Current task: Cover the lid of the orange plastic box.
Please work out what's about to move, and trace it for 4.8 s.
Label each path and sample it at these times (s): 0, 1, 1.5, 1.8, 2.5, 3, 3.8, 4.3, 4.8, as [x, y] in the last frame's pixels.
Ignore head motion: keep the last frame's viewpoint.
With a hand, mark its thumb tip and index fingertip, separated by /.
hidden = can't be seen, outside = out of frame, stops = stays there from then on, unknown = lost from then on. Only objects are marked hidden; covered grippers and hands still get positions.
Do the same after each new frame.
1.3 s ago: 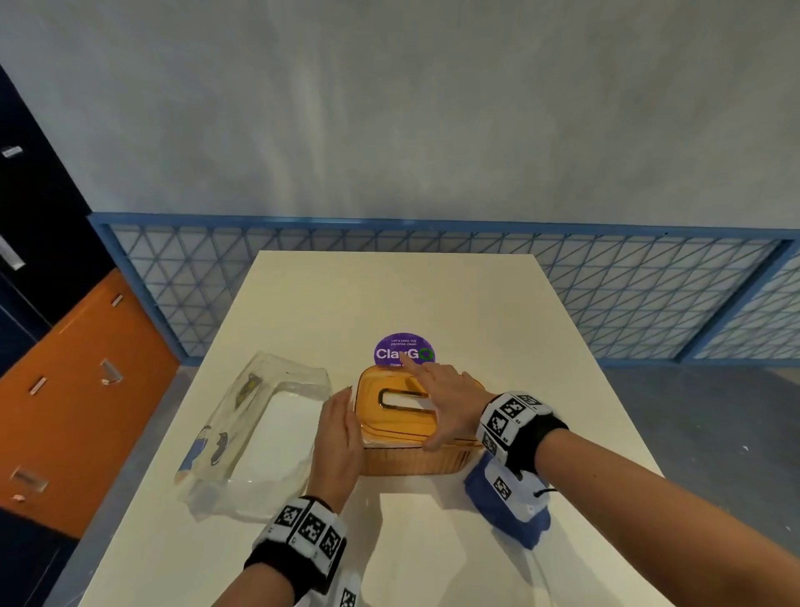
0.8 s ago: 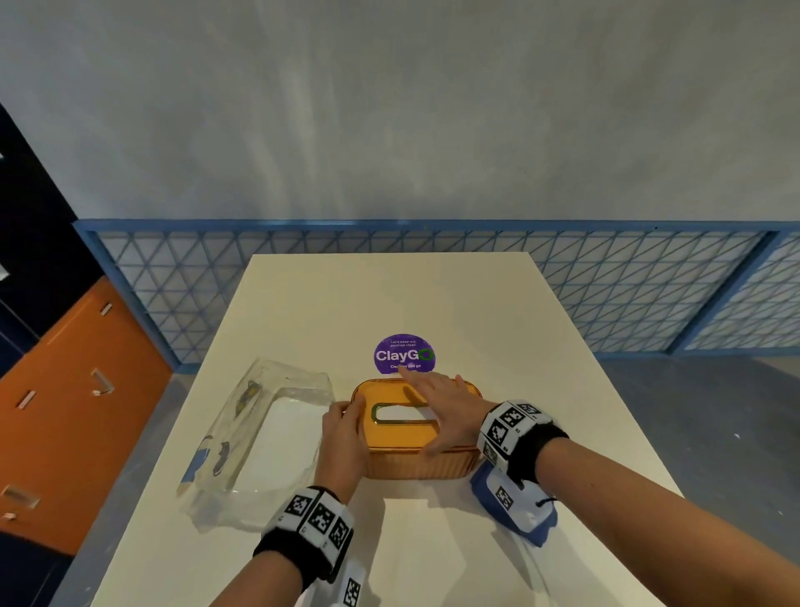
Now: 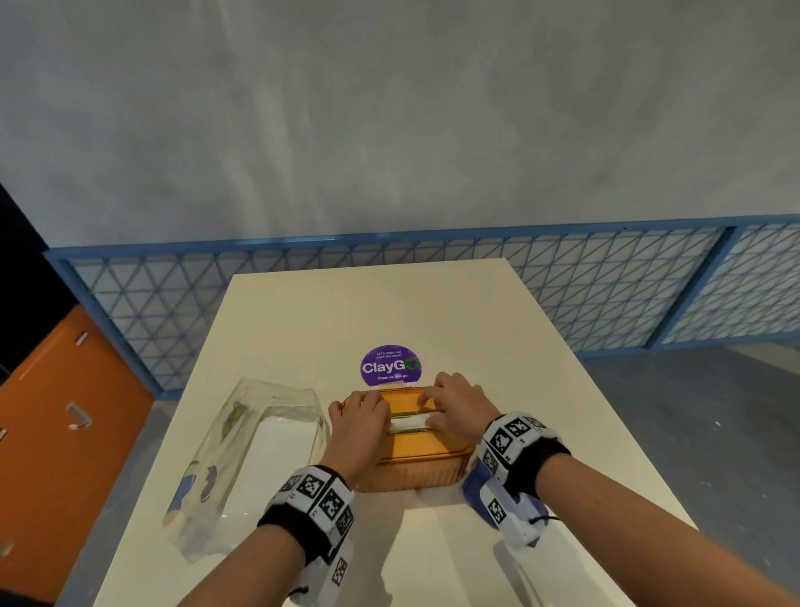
white tissue: [410, 423] [410, 414] [408, 420] [408, 424] [406, 419] [410, 420] [414, 406] [412, 400] [407, 392]
left hand: [383, 414]/[389, 408] [379, 409]/[382, 410] [379, 413]/[377, 408] [379, 413]/[376, 413] [364, 407]/[365, 410] [361, 409]/[359, 413] [359, 397]/[357, 401] [363, 399]/[363, 399] [350, 381]/[351, 387]
right hand: [424, 415]/[421, 403] [432, 405]/[427, 401] [431, 407]/[430, 408] [432, 408]/[434, 408] [443, 399]/[439, 400] [451, 403]/[454, 406] [459, 387]/[459, 392] [449, 409]/[451, 390] [455, 375]/[455, 378]

